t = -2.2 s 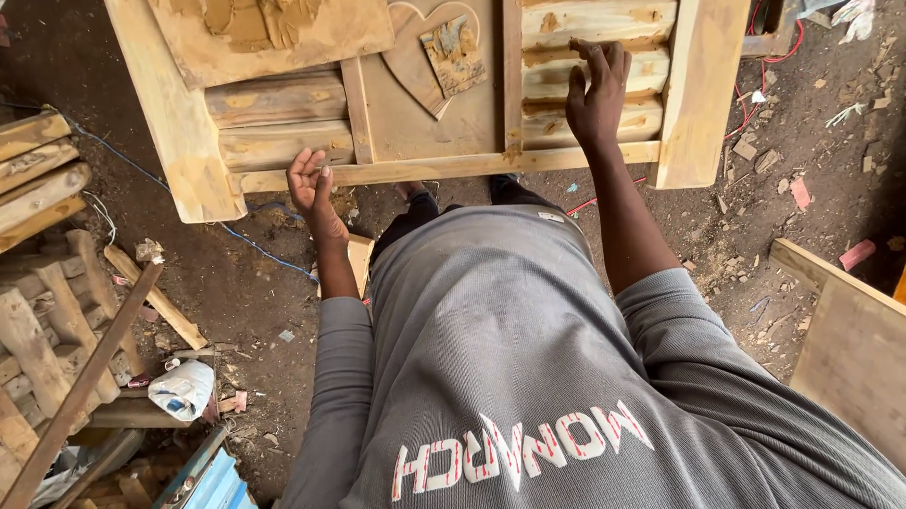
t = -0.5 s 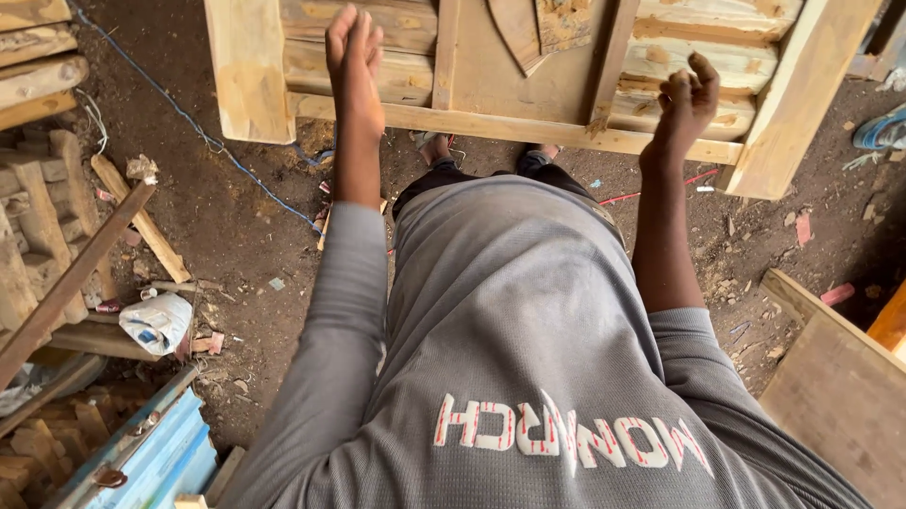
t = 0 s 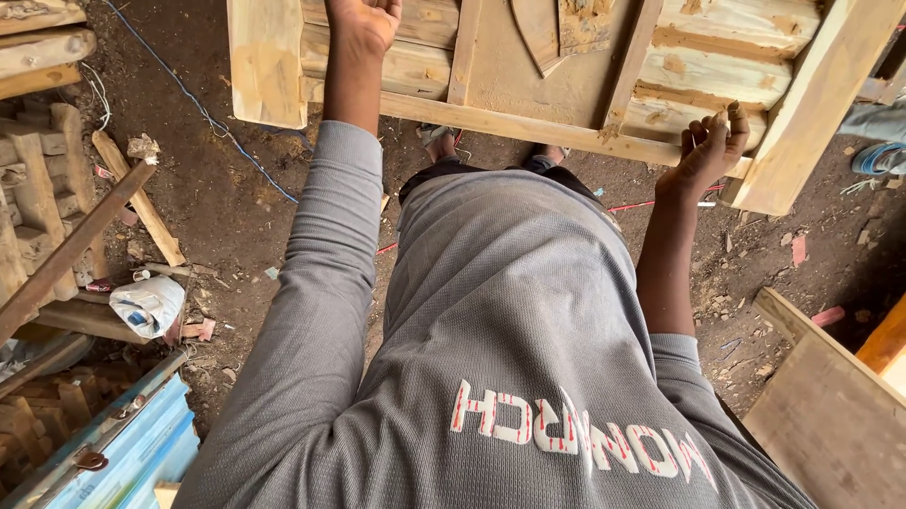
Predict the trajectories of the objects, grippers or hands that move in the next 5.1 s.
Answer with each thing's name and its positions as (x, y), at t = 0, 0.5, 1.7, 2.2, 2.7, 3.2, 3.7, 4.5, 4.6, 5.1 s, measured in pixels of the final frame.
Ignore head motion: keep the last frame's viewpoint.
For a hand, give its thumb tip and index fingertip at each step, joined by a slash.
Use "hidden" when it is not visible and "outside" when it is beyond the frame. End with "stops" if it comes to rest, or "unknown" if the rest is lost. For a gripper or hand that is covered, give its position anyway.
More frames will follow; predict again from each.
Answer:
plywood board with wood filler: hidden hidden (652, 15) outside stops
right hand: (719, 117)/(733, 107) (734, 119)/(743, 113) (780, 147)/(768, 143) (682, 61)/(695, 27) (680, 21)/outside (681, 18)/(692, 21) (539, 54)/(546, 45) (418, 23)/outside (418, 27)/outside (436, 34)/(452, 8)

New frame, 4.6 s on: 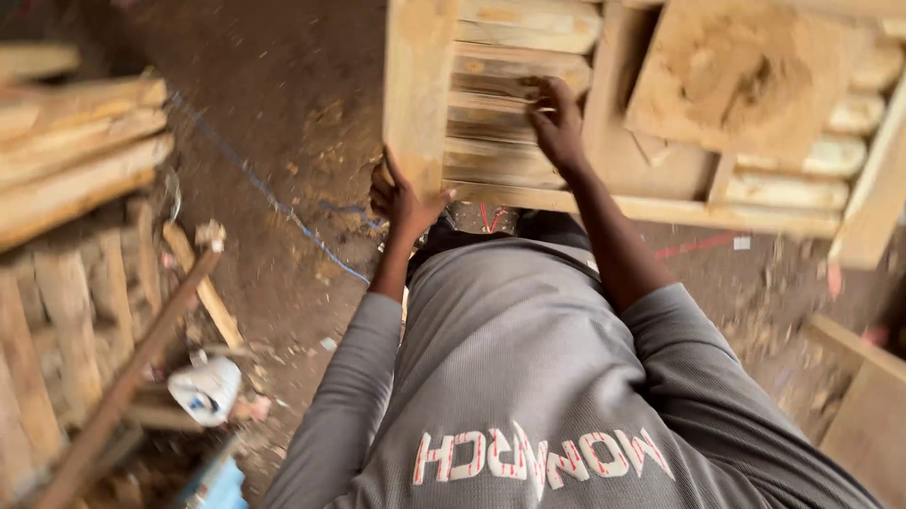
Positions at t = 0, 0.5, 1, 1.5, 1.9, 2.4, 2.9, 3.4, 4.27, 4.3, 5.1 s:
left hand: (451, 196)/(389, 153) (476, 185)/(400, 140) (462, 188)/(392, 137) (469, 185)/(398, 133) (465, 180)/(391, 132) (474, 171)/(398, 123) (473, 173)/(397, 124) (475, 175)/(408, 121) stops
right hand: (528, 110)/(526, 82) (552, 115)/(566, 92) (571, 106)/(581, 85) (579, 104)/(585, 85) (580, 99)/(586, 78) (572, 97)/(572, 81) (572, 96)/(574, 81) (590, 106)/(593, 89) (583, 87)/(572, 73) (584, 86)/(572, 72) (551, 89)/(551, 82)

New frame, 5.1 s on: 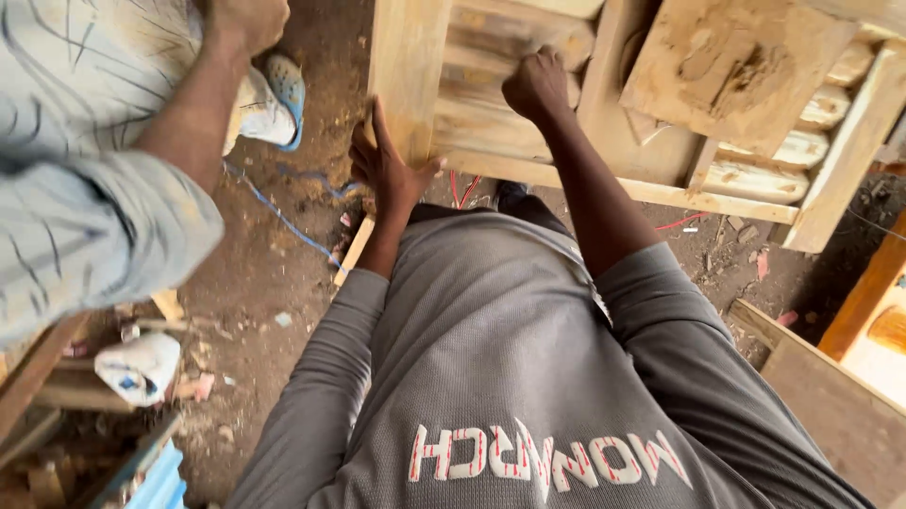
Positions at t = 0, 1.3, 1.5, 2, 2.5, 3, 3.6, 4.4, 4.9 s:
left hand: (441, 160)/(371, 98) (439, 164)/(372, 104) (435, 164)/(366, 102) (439, 163)/(372, 101) (437, 163)/(370, 100) (439, 179)/(380, 117) (457, 179)/(400, 116) (464, 185)/(410, 120) (465, 186)/(408, 120)
right hand: (524, 78)/(525, 70) (474, 77)/(478, 75) (532, 78)/(529, 70) (492, 72)/(489, 64) (457, 72)/(459, 56) (479, 69)/(487, 45) (657, 146)/(662, 120) (689, 138)/(716, 111) (720, 114)/(760, 113)

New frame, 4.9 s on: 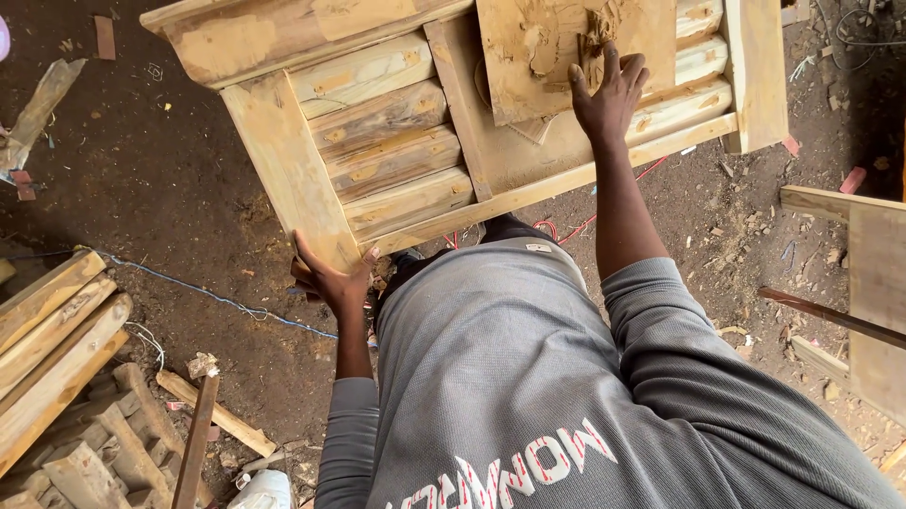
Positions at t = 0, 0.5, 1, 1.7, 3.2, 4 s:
left hand: (377, 255)/(292, 234) (379, 255)/(294, 233) (376, 255)/(291, 234) (367, 249)/(283, 230) (357, 247)/(270, 234) (359, 243)/(272, 233)
right hand: (571, 70)/(610, 46) (581, 76)/(605, 55) (584, 55)/(611, 34) (474, 129)/(450, 115) (407, 149)/(408, 124) (382, 152)/(381, 148)

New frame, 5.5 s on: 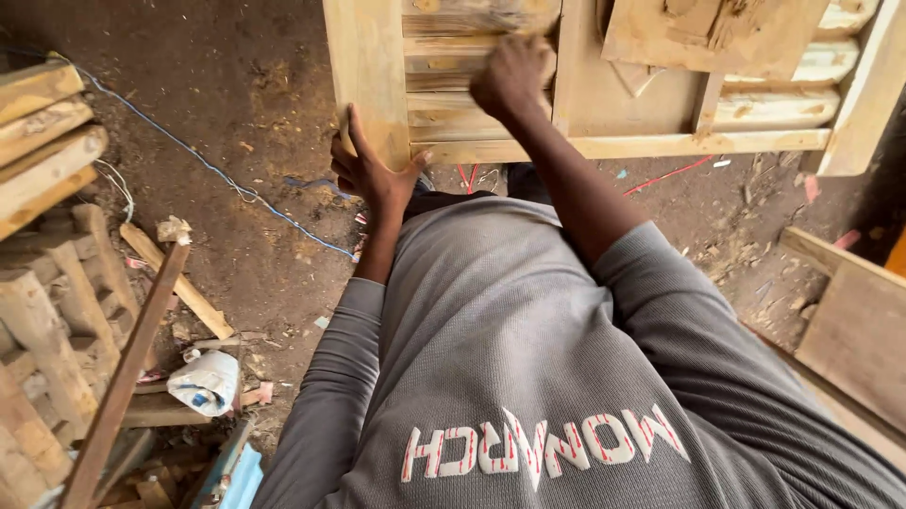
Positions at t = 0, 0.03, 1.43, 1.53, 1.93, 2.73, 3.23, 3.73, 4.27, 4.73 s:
right hand: (480, 65)/(503, 45) (475, 67)/(492, 52) (680, 34)/(701, 27) (688, 34)/(699, 26) (570, 61)/(550, 39) (560, 52)/(545, 40) (505, 83)/(494, 41) (551, 76)/(555, 48) (538, 87)/(553, 25) (540, 77)/(549, 45)

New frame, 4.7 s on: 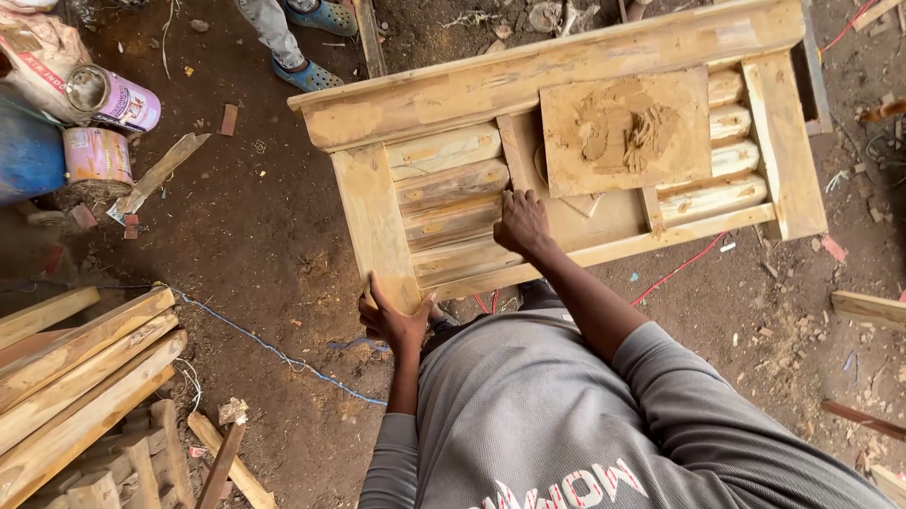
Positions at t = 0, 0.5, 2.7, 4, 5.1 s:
left hand: (433, 299)/(370, 274) (434, 300)/(370, 276) (430, 299)/(366, 273) (408, 294)/(339, 274) (406, 291)/(340, 272)
right hand: (505, 224)/(507, 201) (547, 211)/(544, 192) unknown

